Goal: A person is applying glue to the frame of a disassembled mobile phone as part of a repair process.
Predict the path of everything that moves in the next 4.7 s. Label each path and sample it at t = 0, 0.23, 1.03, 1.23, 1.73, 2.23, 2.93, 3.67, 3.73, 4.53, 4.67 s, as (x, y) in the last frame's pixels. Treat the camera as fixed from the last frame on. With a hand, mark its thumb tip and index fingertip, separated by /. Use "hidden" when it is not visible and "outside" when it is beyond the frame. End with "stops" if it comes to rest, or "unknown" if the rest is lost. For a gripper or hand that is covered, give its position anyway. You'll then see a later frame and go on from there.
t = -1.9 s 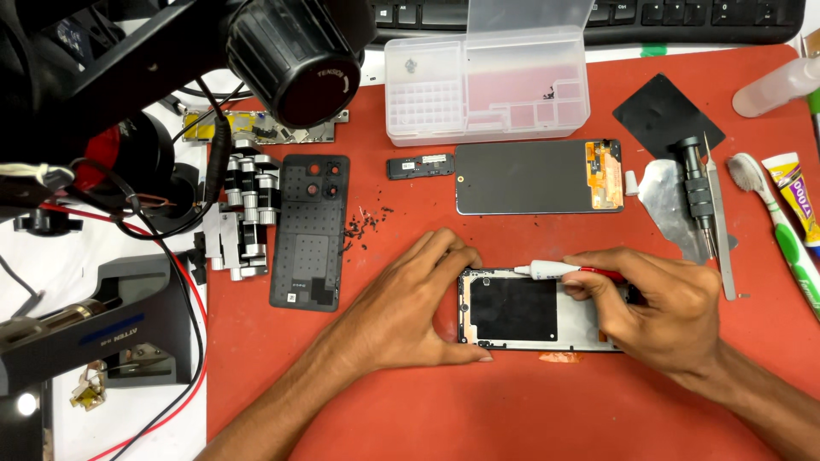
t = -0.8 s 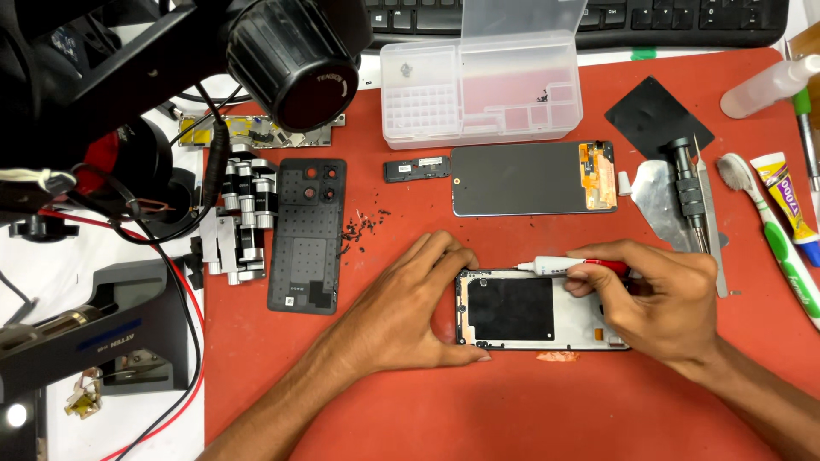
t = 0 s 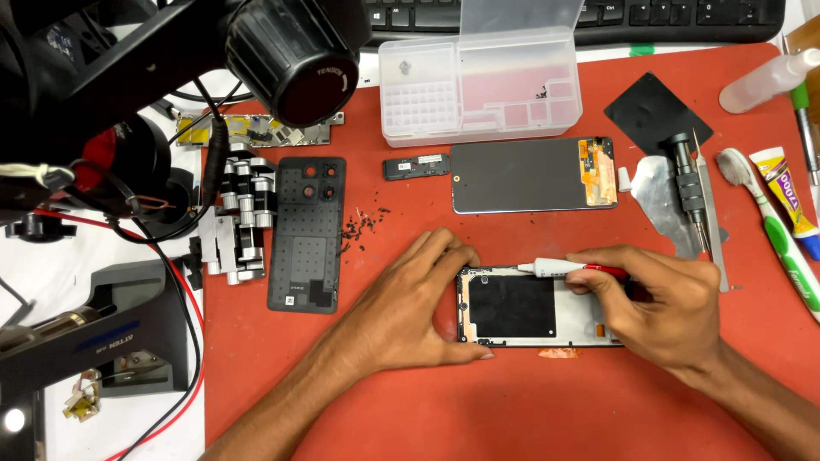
silver and black phone frame: (543, 307) (543, 307) (543, 306) (542, 307) (544, 307) (545, 306) (544, 303) (533, 271) stops
red and white glue tube: (582, 270) (583, 270) (584, 273) (584, 274) (588, 275) (591, 276) (592, 272) (579, 237) (579, 237) (586, 238) (588, 238)
left hand: (488, 357)/(477, 267) (489, 358)/(478, 267) (489, 358)/(476, 270) (489, 356)/(477, 271) (487, 354)/(477, 272) (491, 356)/(478, 270) (486, 349)/(475, 272) (481, 319)/(464, 240) stops
right hand: (582, 263)/(578, 260) (585, 261)/(581, 262) (585, 265)/(582, 267) (585, 266)/(583, 270) (591, 266)/(586, 269) (597, 267)/(591, 270) (598, 264)/(593, 266) (583, 228)/(581, 232) (582, 230)/(581, 234) (599, 230)/(590, 233) (599, 229)/(591, 233)

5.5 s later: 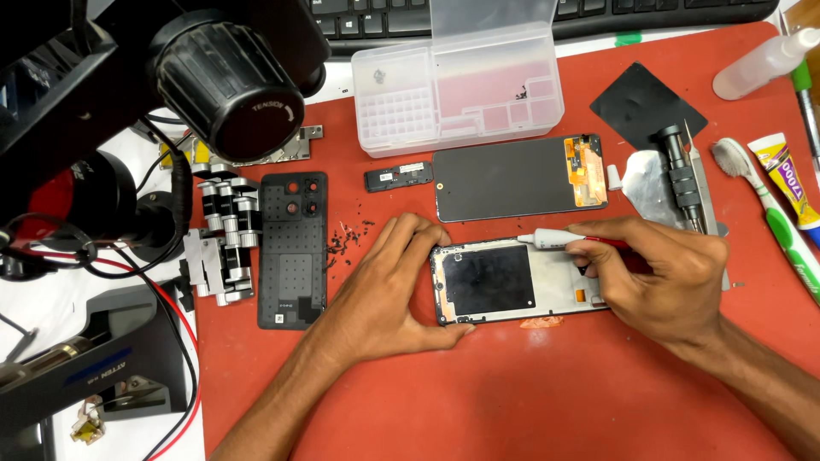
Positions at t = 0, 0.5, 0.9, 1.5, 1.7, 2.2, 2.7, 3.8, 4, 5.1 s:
red and white glue tube: (582, 241) (584, 240) (586, 240) (590, 240) (592, 240) (594, 241) stops
right hand: (586, 230)/(584, 235) (589, 230)/(586, 233) (591, 229)/(588, 232) (599, 227)/(591, 230) (603, 227)/(591, 231) (607, 227)/(595, 233) (607, 226)/(596, 232) (604, 227)/(599, 232) stops

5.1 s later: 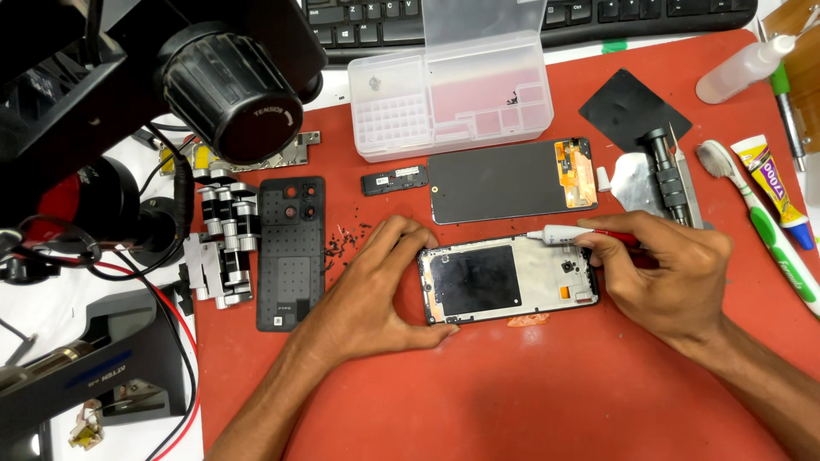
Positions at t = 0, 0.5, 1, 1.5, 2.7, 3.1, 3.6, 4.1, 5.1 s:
red and white glue tube: (589, 237) (592, 236) (592, 235) (594, 236) (595, 233) (598, 233) (601, 232) stops
right hand: (590, 226)/(594, 232) (598, 225)/(593, 230) (598, 224)/(595, 229) (601, 223)/(596, 230) (600, 221)/(600, 225) (606, 220)/(600, 225) stops

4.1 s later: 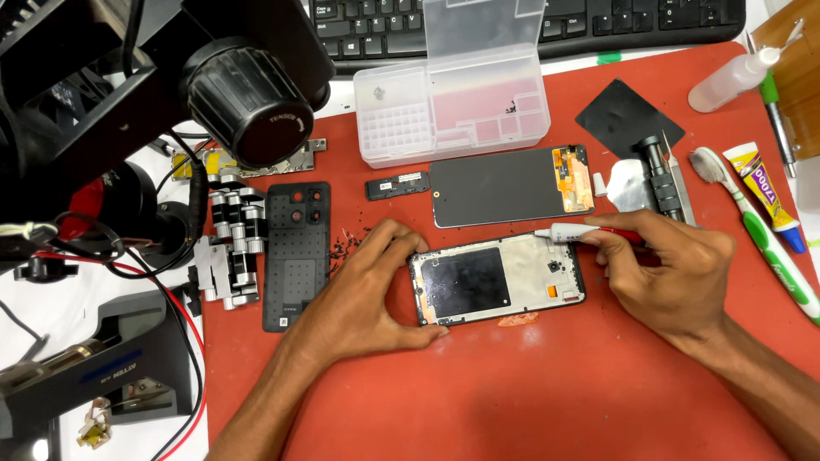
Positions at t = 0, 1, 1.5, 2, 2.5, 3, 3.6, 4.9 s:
red and white glue tube: (598, 234) (601, 234) (602, 233) (603, 231) (605, 231) (607, 229) (611, 229) (616, 227)
right hand: (607, 223)/(599, 227) (604, 222)/(601, 227) (605, 219)/(603, 226) (608, 219)/(605, 226) (606, 219)/(606, 223) (610, 219)/(609, 223) (611, 218)/(614, 221) (619, 215)/(623, 217)

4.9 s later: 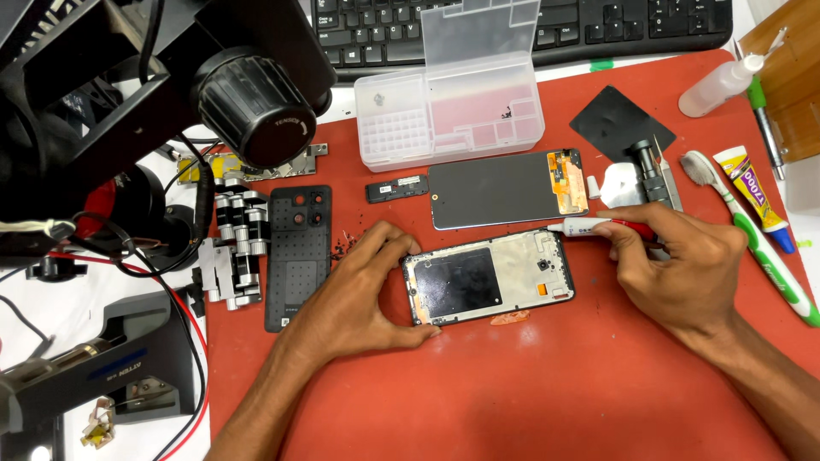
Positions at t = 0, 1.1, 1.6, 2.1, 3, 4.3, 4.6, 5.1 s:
silver and black phone frame: (487, 278) (488, 277) (488, 277) (494, 281) (537, 336) (525, 326) stops
red and white glue tube: (610, 228) (619, 226) (617, 252) (668, 223) (625, 237) (571, 239) (570, 238) (562, 241)
left hand: (434, 334)/(419, 261) (433, 333)/(420, 259) (435, 333)/(420, 257) (451, 331)/(434, 238) (577, 397)/(493, 328) (475, 425)/(488, 228) (478, 418)/(480, 214) (476, 407)/(475, 212)
right hand: (613, 217)/(617, 218) (622, 212)/(621, 215) (610, 249)/(600, 245) (668, 225)/(656, 211) (614, 249)/(589, 218) (562, 252)/(548, 225) (563, 247)/(546, 224) (561, 240)/(544, 230)

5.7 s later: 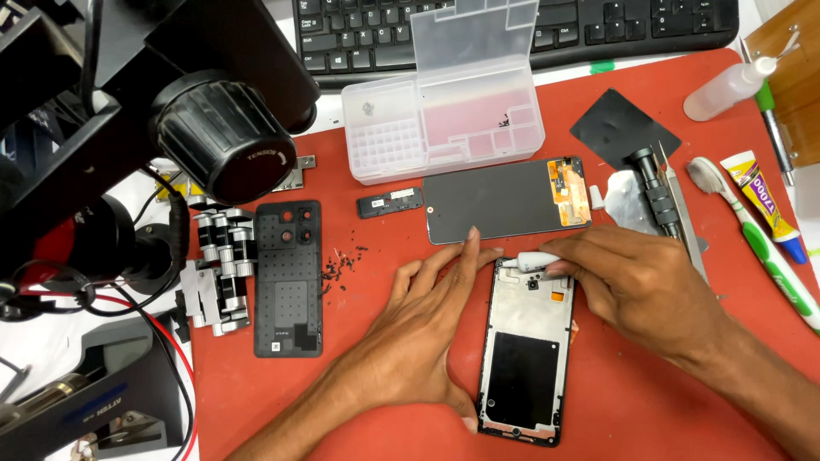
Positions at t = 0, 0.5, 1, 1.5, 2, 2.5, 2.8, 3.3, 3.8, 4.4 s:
left hand: (478, 437)/(475, 232) (478, 435)/(475, 233) (480, 439)/(477, 235) (480, 439)/(475, 240) (482, 441)/(483, 241) (484, 444)/(485, 242) (485, 443)/(486, 243) (486, 444)/(489, 244) (489, 446)/(489, 241) (492, 447)/(496, 246)
right hand: (558, 262)/(547, 253) (557, 263)/(546, 254) (556, 265)/(550, 257) (557, 263)/(553, 255) (560, 263)/(556, 255) (556, 263)/(556, 252) (561, 264)/(559, 253) (564, 263)/(559, 253) (567, 264)/(563, 253) (573, 263)/(569, 259)

